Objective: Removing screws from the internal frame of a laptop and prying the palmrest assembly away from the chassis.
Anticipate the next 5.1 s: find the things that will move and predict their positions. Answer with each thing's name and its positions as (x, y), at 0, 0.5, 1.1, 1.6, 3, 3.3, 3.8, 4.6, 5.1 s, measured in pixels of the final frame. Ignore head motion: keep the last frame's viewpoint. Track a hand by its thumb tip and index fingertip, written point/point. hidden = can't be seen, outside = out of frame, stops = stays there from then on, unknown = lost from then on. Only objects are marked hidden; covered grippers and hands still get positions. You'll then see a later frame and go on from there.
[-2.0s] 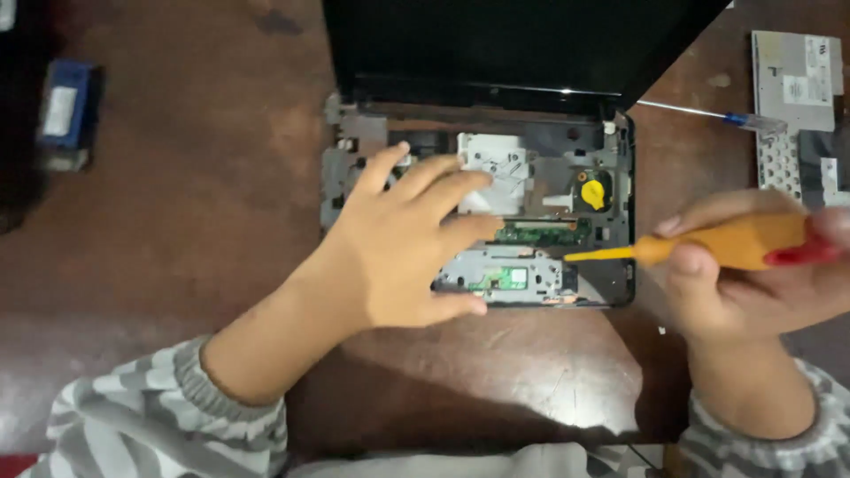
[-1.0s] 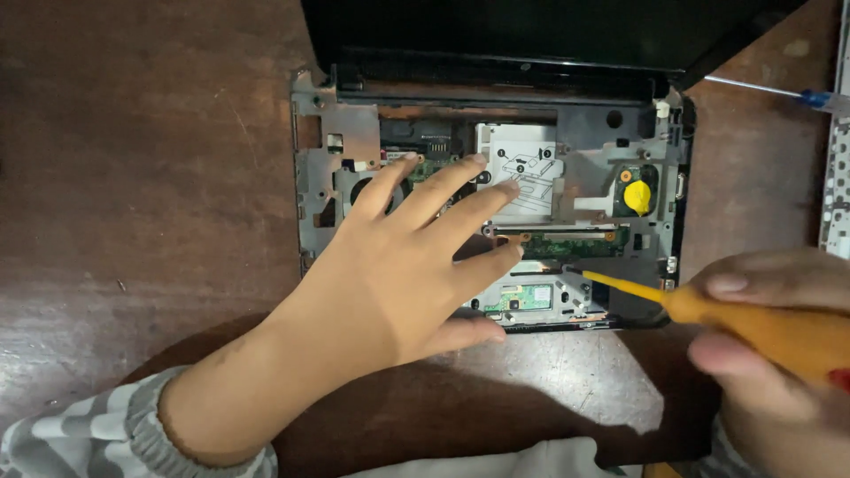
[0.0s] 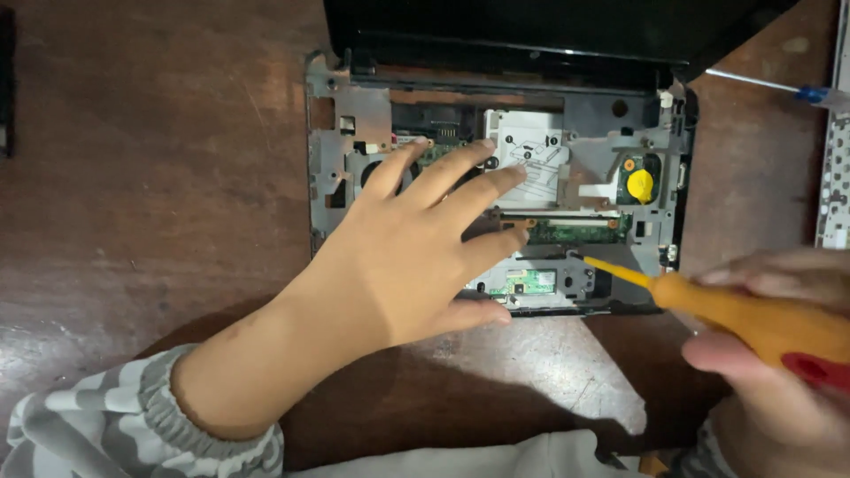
yellow screwdriver with red cap: (730, 313) (727, 289) (735, 282) (793, 277) (808, 298) (795, 279) (825, 309) (775, 269) (814, 284)
tiny dark screw: (572, 254) (571, 253) (584, 258) (589, 250) stops
left hand: (504, 317)/(512, 234) (506, 317)/(520, 237) (508, 315)/(525, 236) (516, 307)/(527, 225) stops
right hand: (689, 318)/(748, 280) (763, 321)/(698, 274) (817, 339)/(788, 295) outside/(848, 281) outside/(761, 294) outside (827, 353)/outside (819, 312)/(847, 229) outside

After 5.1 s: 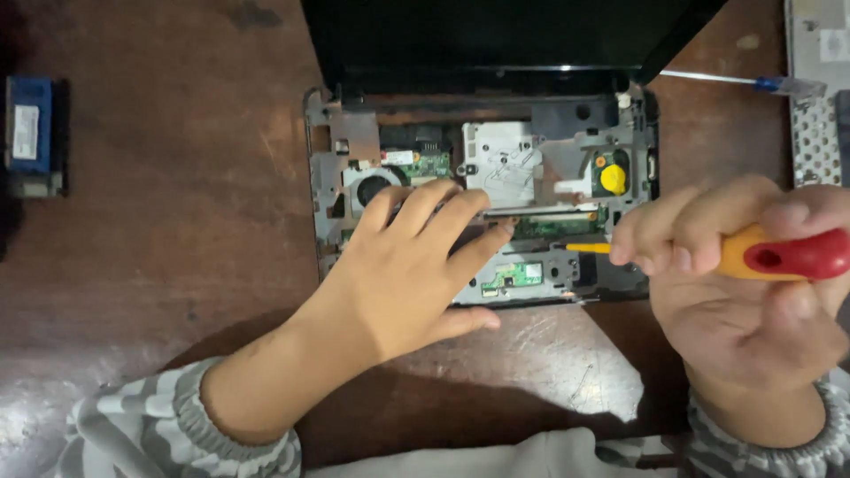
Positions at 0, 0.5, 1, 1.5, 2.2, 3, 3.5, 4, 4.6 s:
yellow screwdriver with red cap: (724, 252) (712, 245) (696, 232) (718, 250) (694, 227) (733, 266) (715, 249) (703, 217) (725, 245)
right hand: (794, 284)/(776, 229) (730, 268)/(797, 199) (719, 263)/(770, 175) (789, 310)/(766, 237) (710, 242)/(833, 178) (747, 288)/(677, 284) (744, 295)/(779, 209) (758, 234)/(803, 166) (723, 253)/(678, 238)

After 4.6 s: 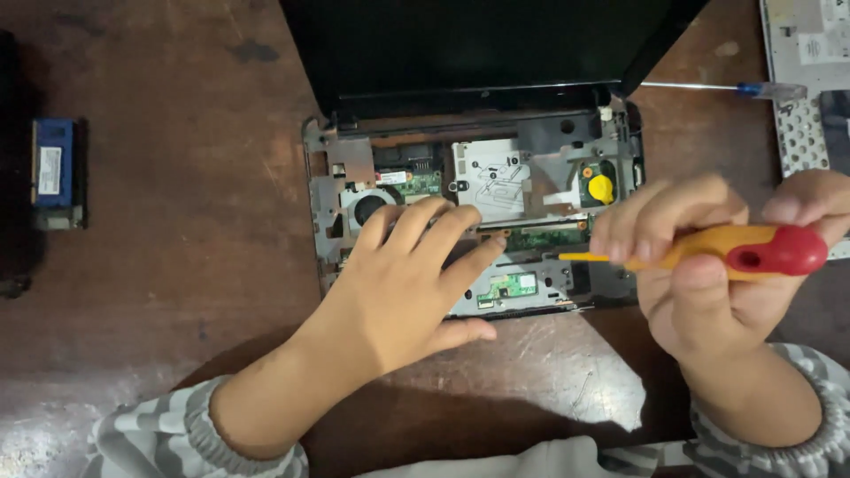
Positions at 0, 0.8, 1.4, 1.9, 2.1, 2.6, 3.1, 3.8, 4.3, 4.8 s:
yellow screwdriver with red cap: (697, 251) (680, 225) (699, 248) (677, 229) (677, 222) (696, 223) (703, 229) (690, 222) (671, 220) (731, 243)
tiny dark screw: (547, 256) (546, 256) (545, 257) (544, 258) (546, 254) (547, 257) (521, 288) hidden hidden hidden
left hand: (494, 334)/(495, 240) (493, 332)/(496, 240) (493, 333)/(495, 240) (494, 335)/(494, 242) (495, 333)/(495, 238) (493, 335)/(495, 240) (523, 325)/(508, 264) (214, 190)/(206, 190) (178, 193)/(189, 192) (249, 163)/(236, 119)
right hand: (693, 260)/(656, 246) (727, 241)/(752, 160) (674, 254)/(747, 201) (683, 258)/(704, 186) (694, 243)/(746, 144) (744, 239)/(751, 162) (771, 235)/(796, 159) (764, 226)/(759, 170) (753, 224)/(702, 201) (800, 275)/(711, 216)

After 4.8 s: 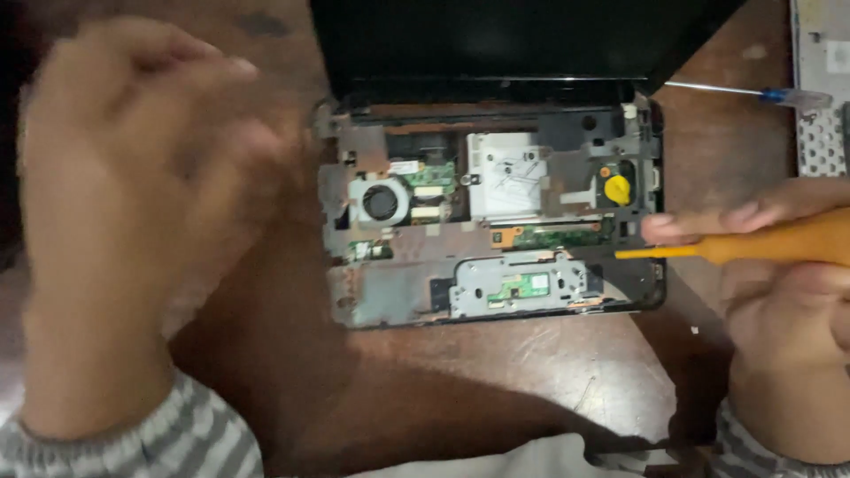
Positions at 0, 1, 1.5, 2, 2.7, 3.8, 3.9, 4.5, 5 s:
yellow screwdriver with red cap: (750, 246) (723, 286) (717, 299) (709, 339) (726, 310) (720, 289) (724, 284) (733, 284) (735, 290)
left hand: (254, 138)/(241, 89) (463, 330)/(468, 261) stops
right hand: (823, 281)/(730, 216) (747, 302)/(651, 277) (739, 324)/(696, 285) (653, 356)/(642, 324) (726, 350)/(699, 339) (762, 327)/(748, 256) (758, 320)/(751, 252) outside/(785, 264) (807, 337)/(790, 260)

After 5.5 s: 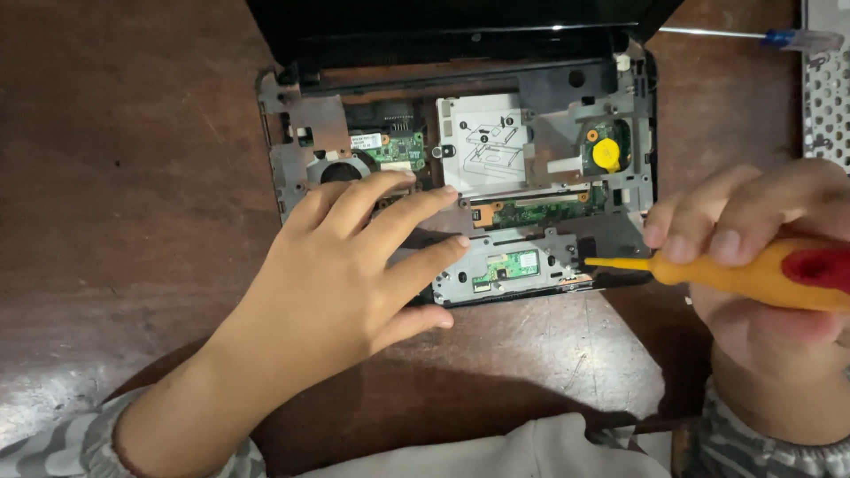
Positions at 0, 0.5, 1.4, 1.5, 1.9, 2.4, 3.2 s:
yellow screwdriver with red cap: (730, 272) (763, 269) (731, 262) (736, 261) (756, 280) (732, 275) (758, 276)
right hand: (829, 327)/(770, 242) outside/(818, 242) (835, 290)/(799, 213) (832, 282)/(807, 207) outside/(787, 285) (827, 320)/(809, 240) (818, 326)/(732, 299)

